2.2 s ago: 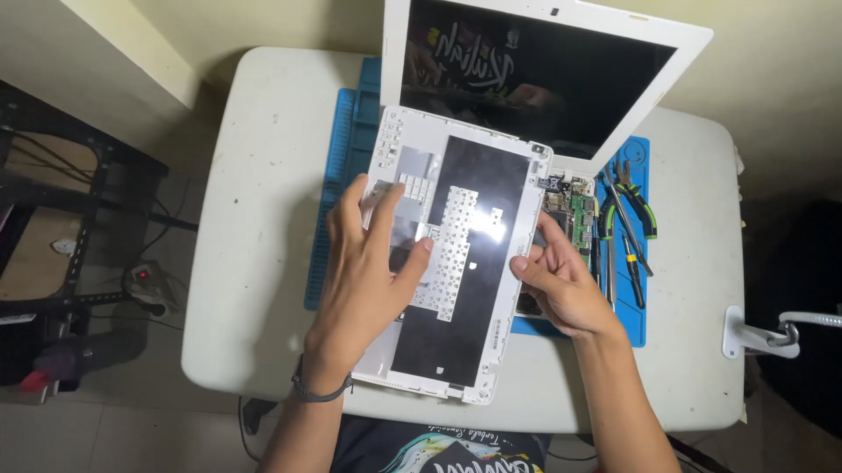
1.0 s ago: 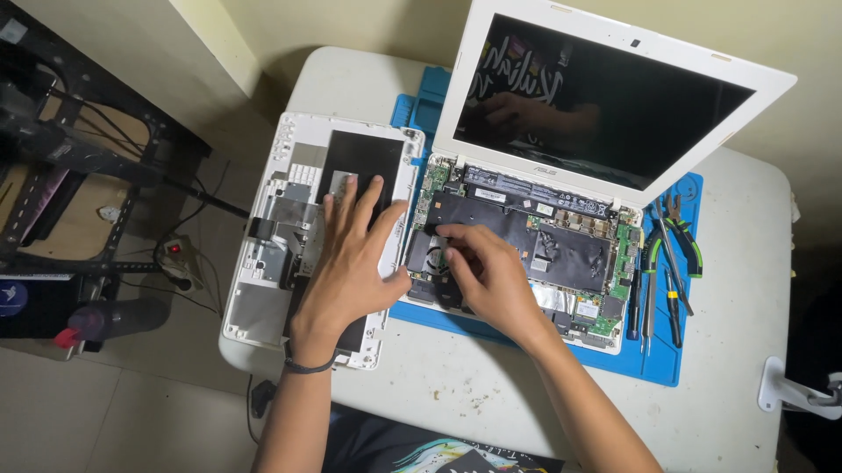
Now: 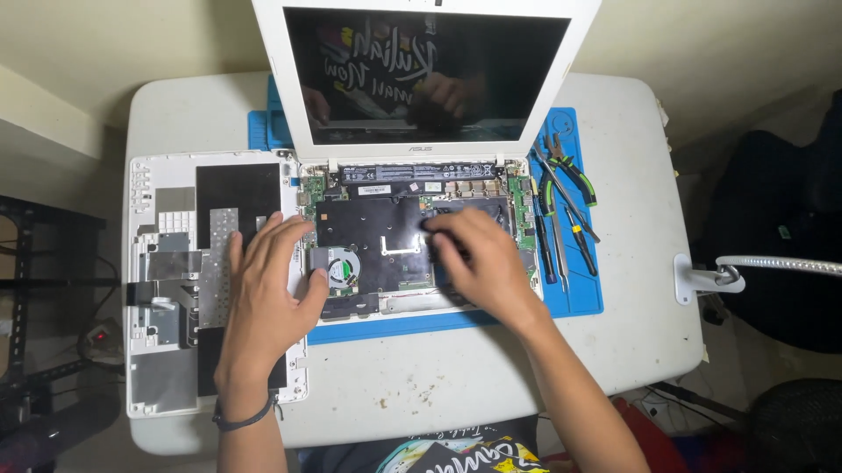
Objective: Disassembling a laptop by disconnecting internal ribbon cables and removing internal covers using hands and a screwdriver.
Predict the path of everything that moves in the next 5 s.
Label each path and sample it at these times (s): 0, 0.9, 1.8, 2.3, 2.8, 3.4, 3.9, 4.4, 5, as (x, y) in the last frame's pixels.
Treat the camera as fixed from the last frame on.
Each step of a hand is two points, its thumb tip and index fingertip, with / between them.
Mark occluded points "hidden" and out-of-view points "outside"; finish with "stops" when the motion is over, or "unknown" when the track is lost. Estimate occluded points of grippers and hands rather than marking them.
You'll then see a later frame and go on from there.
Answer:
black screwdriver with blue cap: (542, 231) (542, 231) (542, 231) (542, 231) (542, 231) (542, 231) hidden hidden (580, 235)
left hand: (320, 277)/(314, 228) (403, 251)/(400, 216) (409, 237)/(413, 237) (394, 230)/(394, 236) (395, 239)/(395, 239) (399, 234)/(401, 233) (409, 241)/(406, 244) (405, 238)/(407, 240) (387, 232)/(387, 234)
right hand: (437, 238)/(424, 227) (516, 176)/(517, 173) (414, 232)/(414, 237) (448, 213)/(444, 215) (448, 211)/(445, 205) (424, 227)/(416, 222) (497, 196)/(487, 190) (545, 225)/(545, 229) (605, 258)/(596, 257)

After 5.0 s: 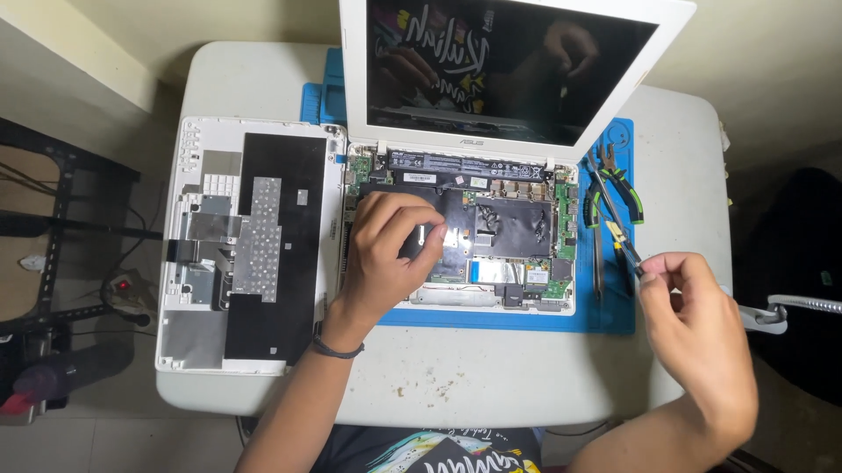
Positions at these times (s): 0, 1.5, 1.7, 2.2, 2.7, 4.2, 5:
black screwdriver with blue cap: (628, 252) (503, 249) (498, 243) (461, 229) (538, 205) (538, 193) (533, 172)
left hand: (438, 222)/(438, 224) (448, 236)/(452, 238) (436, 226)/(442, 229) (458, 233)/(455, 243) (431, 217)/(428, 208) (426, 224)/(424, 205) (427, 230)/(425, 206)
right hand: (656, 280)/(644, 277) (523, 256)/(506, 246) (529, 249)/(506, 230) (461, 245)/(458, 231) (535, 220)/(534, 216) (554, 208)/(575, 199) (561, 153)/(555, 160)

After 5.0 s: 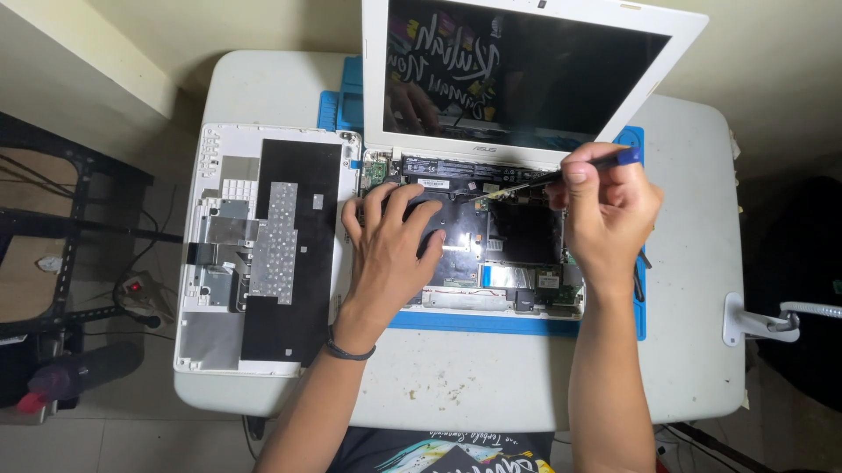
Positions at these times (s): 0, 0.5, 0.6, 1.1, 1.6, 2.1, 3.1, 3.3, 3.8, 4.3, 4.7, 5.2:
black screwdriver with blue cap: (546, 177) (532, 173) (529, 174) (503, 161) (499, 154) (482, 140) (500, 160) (494, 147) (496, 153) (497, 158) (500, 148) (500, 143)
left hand: (440, 233)/(437, 210) (439, 233)/(438, 210) (440, 233)/(438, 210) (455, 190)/(466, 164) (494, 171)/(488, 167) (483, 165)/(463, 166) (500, 168)/(471, 180) (494, 161)/(474, 167) (483, 165)/(491, 159) (497, 183)/(475, 171) (487, 167)/(485, 168) (488, 160)/(492, 152)
right hand: (574, 159)/(568, 166) (546, 153)/(539, 163) (537, 157)/(533, 167) (485, 159)/(495, 121) (501, 147)/(507, 123) (480, 141)/(468, 106) (503, 146)/(486, 158) (509, 131)/(480, 119) (522, 133)/(512, 162) (503, 159)/(489, 164) (508, 137)/(521, 107) (517, 133)/(509, 96)

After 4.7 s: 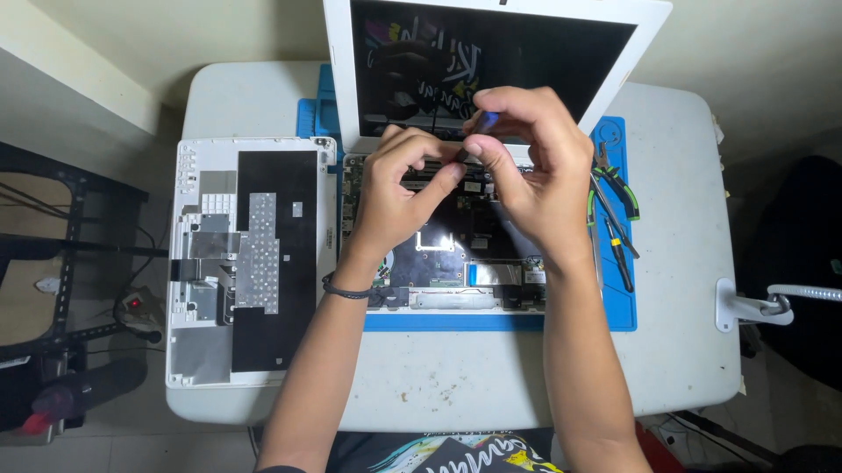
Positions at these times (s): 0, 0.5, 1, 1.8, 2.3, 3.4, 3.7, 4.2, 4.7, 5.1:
black screwdriver with blue cap: (468, 145) (466, 140) (466, 142) (470, 141) (482, 145) (539, 149) (530, 153) (554, 162) (539, 205) (527, 239)
left hand: (460, 165)/(458, 166) (460, 158)/(464, 149) (470, 156)/(457, 161) (462, 158)/(467, 152) (473, 168)/(465, 157) (442, 173)/(446, 160) (469, 188)/(473, 177) (455, 181)/(460, 159) (373, 179)/(380, 175) (381, 188)/(384, 188)
right hand: (472, 133)/(482, 103) (481, 129)/(471, 93) (467, 133)/(469, 96) (486, 131)/(476, 82) (481, 134)/(490, 92) (593, 132)/(621, 97) (582, 138)/(607, 104) (600, 139)/(621, 104) (518, 174)/(512, 133) (509, 205)/(507, 177)

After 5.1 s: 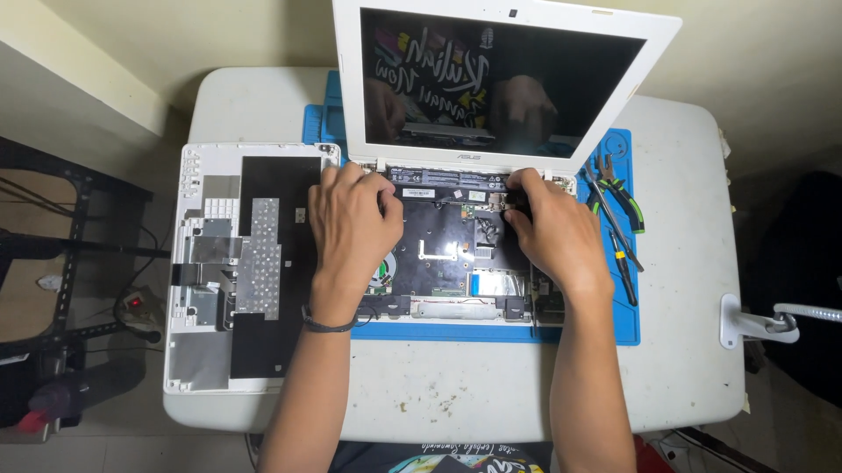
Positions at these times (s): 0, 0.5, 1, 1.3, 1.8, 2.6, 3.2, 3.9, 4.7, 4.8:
left hand: (384, 198)/(388, 197) (398, 206)/(393, 194) (396, 205)/(390, 194) (393, 205)/(392, 195) (370, 193)/(380, 186) (383, 195)/(389, 185) (401, 205)/(396, 191) (397, 206)/(392, 194) stops
right hand: (513, 216)/(512, 187) (505, 202)/(504, 200) (500, 200)/(490, 209) (497, 201)/(487, 209) (510, 195)/(506, 195) (566, 195)/(570, 177) (505, 203)/(494, 204) stops

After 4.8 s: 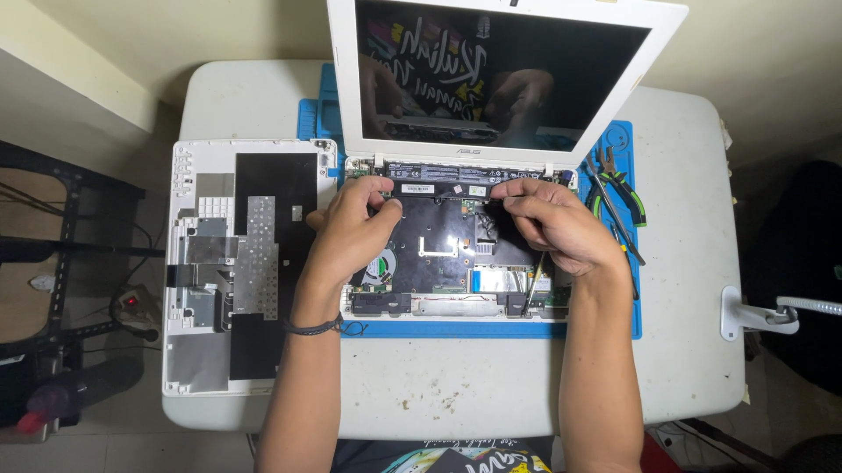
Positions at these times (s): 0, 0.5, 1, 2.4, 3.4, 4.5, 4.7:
long black laptop battery: (463, 179) (463, 179) (463, 179) (462, 178) (458, 173) (285, 248) (292, 255)
left hand: (394, 206)/(386, 191) (401, 205)/(388, 192) (398, 192)/(404, 187) (387, 190)/(405, 188) (423, 186)/(433, 194) (240, 202)/(264, 184) (241, 219)/(265, 203)
right hand: (508, 203)/(493, 194) (524, 189)/(508, 187) (550, 199)/(550, 182) (497, 199)/(490, 198) (488, 185)/(484, 177) (308, 302)/(301, 266) (316, 307)/(309, 297)

